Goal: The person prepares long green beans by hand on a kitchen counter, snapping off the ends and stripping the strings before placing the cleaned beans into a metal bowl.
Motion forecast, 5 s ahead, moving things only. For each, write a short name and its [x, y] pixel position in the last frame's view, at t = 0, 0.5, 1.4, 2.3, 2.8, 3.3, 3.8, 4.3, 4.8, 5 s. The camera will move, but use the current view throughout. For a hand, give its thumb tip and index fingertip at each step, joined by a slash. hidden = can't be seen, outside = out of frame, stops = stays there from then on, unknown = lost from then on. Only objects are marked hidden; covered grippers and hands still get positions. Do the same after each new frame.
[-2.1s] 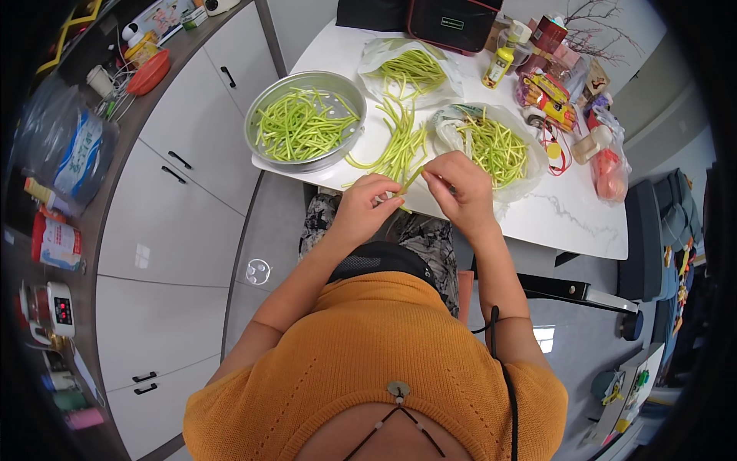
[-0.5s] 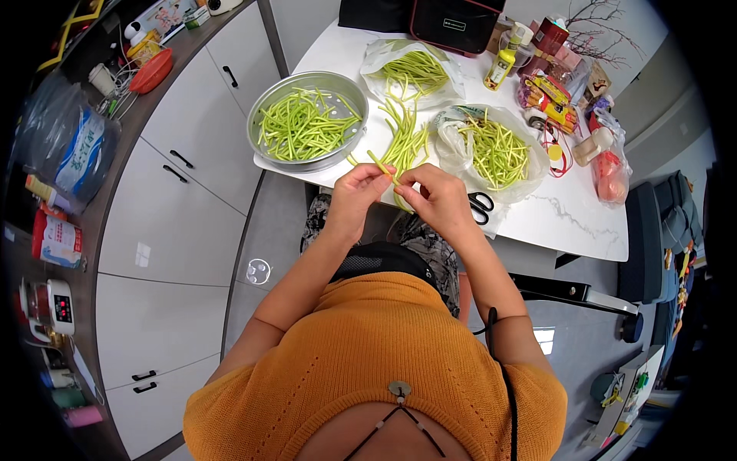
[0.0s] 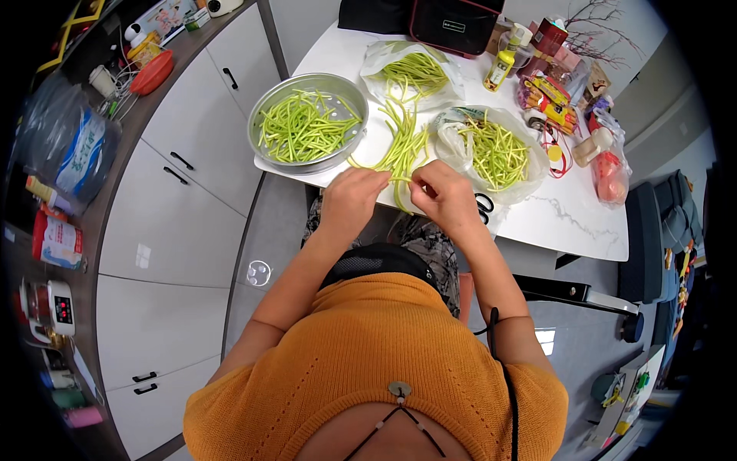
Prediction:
long green bean: hidden hidden hidden [423, 145] [418, 168] [410, 171] [397, 184] [410, 178] [412, 166] [412, 170]
left hand: [383, 183]/[388, 173] [395, 192]/[399, 185] [372, 175]/[375, 161] [377, 184]/[382, 176] [383, 177]/[376, 152] [386, 185]/[389, 175] [388, 190]/[390, 178] [403, 194]/[401, 181] [403, 183]/[402, 173] [402, 182]/[406, 177]
right hand: [415, 187]/[418, 183] [411, 190]/[406, 176] [485, 145]/[488, 135] [443, 156]/[440, 150] [459, 160]/[449, 157] [454, 161]/[454, 148] [416, 186]/[415, 180] [418, 173]/[414, 172] [430, 157]/[424, 156] [431, 159]/[425, 157]

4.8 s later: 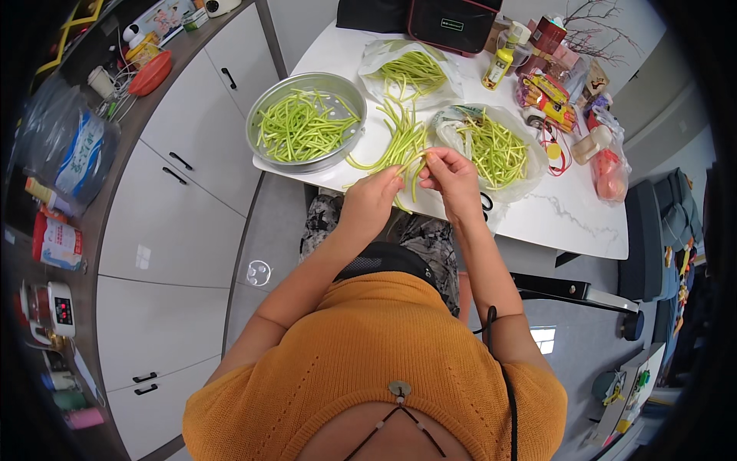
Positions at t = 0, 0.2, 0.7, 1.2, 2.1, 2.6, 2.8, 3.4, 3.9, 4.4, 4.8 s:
long green bean: [410, 165] [410, 169] [407, 170] [408, 182] [403, 179] [399, 180] [421, 195] [433, 205] [432, 205] hidden hidden
left hand: [401, 182]/[401, 171] [400, 180]/[404, 176] [392, 174]/[401, 186] [397, 188]/[397, 177] [387, 177]/[390, 176] [379, 169]/[383, 168] [354, 154]/[360, 151] [342, 133]/[340, 118] [399, 182]/[399, 171] [379, 176]/[380, 170] [378, 181]/[377, 178]
right hand: [428, 155]/[423, 154] [429, 157]/[423, 155] [424, 175]/[419, 159] [424, 177]/[422, 168] [414, 190]/[416, 186] [413, 192]/[417, 187] [419, 193]/[420, 187] [424, 190]/[422, 184] [425, 188]/[423, 183] [479, 147]/[484, 137] [409, 185]/[410, 180]

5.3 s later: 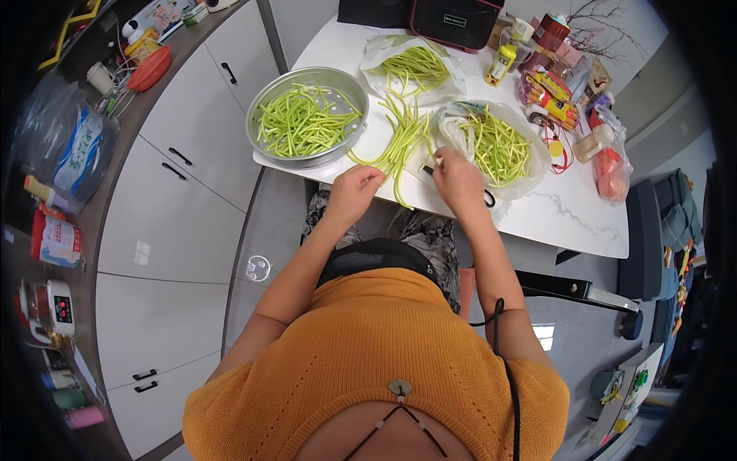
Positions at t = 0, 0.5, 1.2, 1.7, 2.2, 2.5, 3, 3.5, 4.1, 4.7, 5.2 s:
long green bean: [428, 142] [452, 140] [418, 161] [429, 173] [429, 165] [422, 166] [367, 130] [404, 155] [403, 168] [401, 160] [421, 172]
left hand: [380, 180]/[380, 176] [383, 171]/[380, 152] [382, 168]/[385, 162] [398, 185]/[403, 180] [398, 186]/[404, 181] [406, 192]/[409, 191] [370, 156]/[377, 155] [399, 182]/[402, 179] [395, 174]/[398, 150] [376, 161]/[378, 155] [407, 192]/[408, 188]
right hand: [440, 166]/[441, 157] [498, 142]/[496, 138] [452, 197]/[428, 160] [449, 175]/[435, 156] [450, 159]/[447, 153] [435, 169]/[440, 164] [490, 156]/[494, 146] [427, 168]/[426, 154] [411, 184]/[414, 176] [426, 173]/[424, 175] [439, 163]/[429, 155]

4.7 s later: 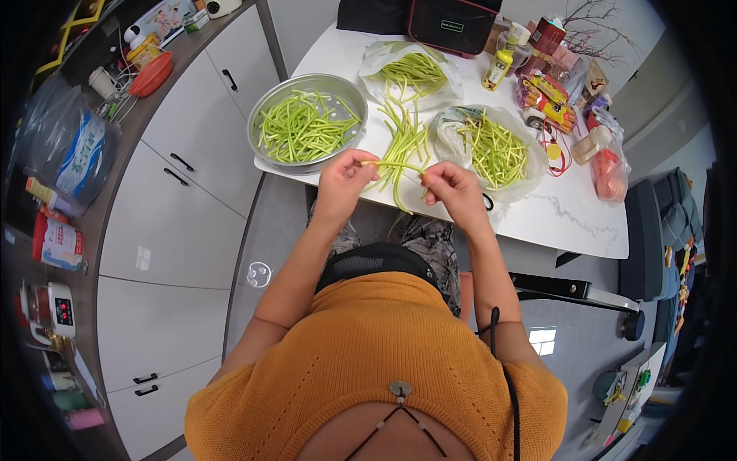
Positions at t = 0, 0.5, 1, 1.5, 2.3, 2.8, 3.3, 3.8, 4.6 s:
long green bean: [400, 165] [420, 177] [418, 179] [419, 171] [406, 180] [424, 188] hidden hidden hidden
left hand: [375, 166]/[377, 161] [405, 197]/[407, 193] [403, 196]/[404, 191] [399, 187]/[401, 185] [392, 179]/[394, 179] [418, 200]/[416, 201] [392, 183]/[392, 184] [314, 129]/[306, 122] [372, 170]/[369, 157]
right hand: [424, 177]/[423, 180] [437, 167]/[427, 159] [434, 171]/[425, 159] [439, 169]/[441, 146] [428, 187]/[427, 182] [432, 171]/[427, 170] [490, 147]/[495, 135] [438, 174]/[436, 167] [454, 152]/[453, 149]

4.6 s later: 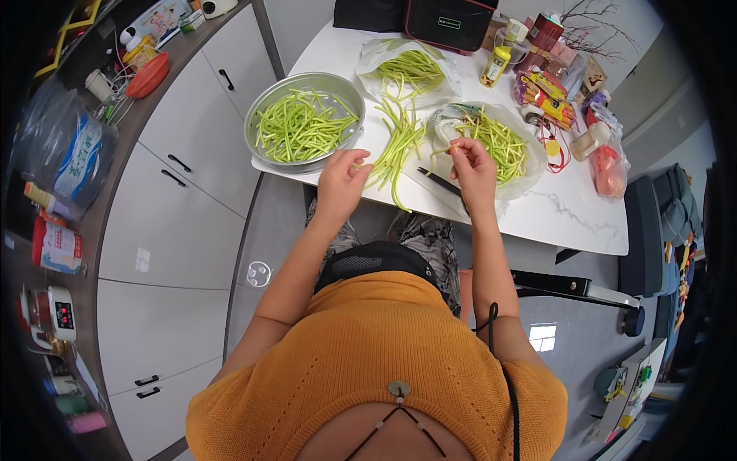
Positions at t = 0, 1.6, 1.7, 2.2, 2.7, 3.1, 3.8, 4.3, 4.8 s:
long green bean: [439, 152] [413, 181] [415, 183] hidden hidden hidden hidden hidden hidden
thin green bean: hidden hidden hidden hidden hidden [426, 147] [431, 132] [429, 124] [453, 167]
left hand: [370, 168]/[367, 156] [401, 185]/[406, 190] [403, 188]/[407, 194] [384, 171]/[391, 168] stops
right hand: [452, 150]/[451, 147] [425, 177]/[424, 172] [424, 176]/[423, 170] [483, 140]/[487, 123] [426, 163]/[422, 160] [446, 156]/[446, 153] [451, 152]/[445, 138] [420, 148]/[419, 138] [457, 158]/[458, 147]

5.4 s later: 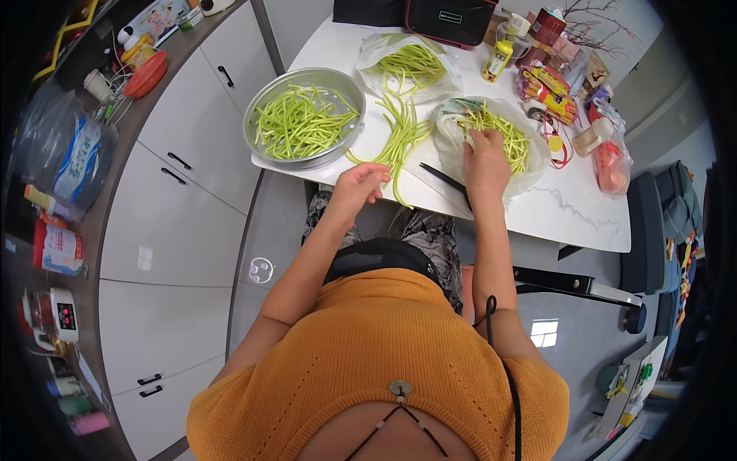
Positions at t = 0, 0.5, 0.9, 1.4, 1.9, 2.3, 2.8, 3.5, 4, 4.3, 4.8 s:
long green bean: hidden [407, 132] [404, 139] [393, 162] [396, 162] [389, 170] [399, 180] [403, 184] [400, 180] [405, 166] [402, 146]
right hand: [465, 146]/[469, 134] [417, 140]/[413, 134] [426, 144]/[427, 138] [417, 179]/[418, 163] [445, 174]/[447, 160] [416, 190]/[418, 183] [408, 204]/[405, 179] [413, 199]/[410, 183] [414, 197]/[410, 184] [429, 174]/[429, 168] [440, 164]/[446, 165]

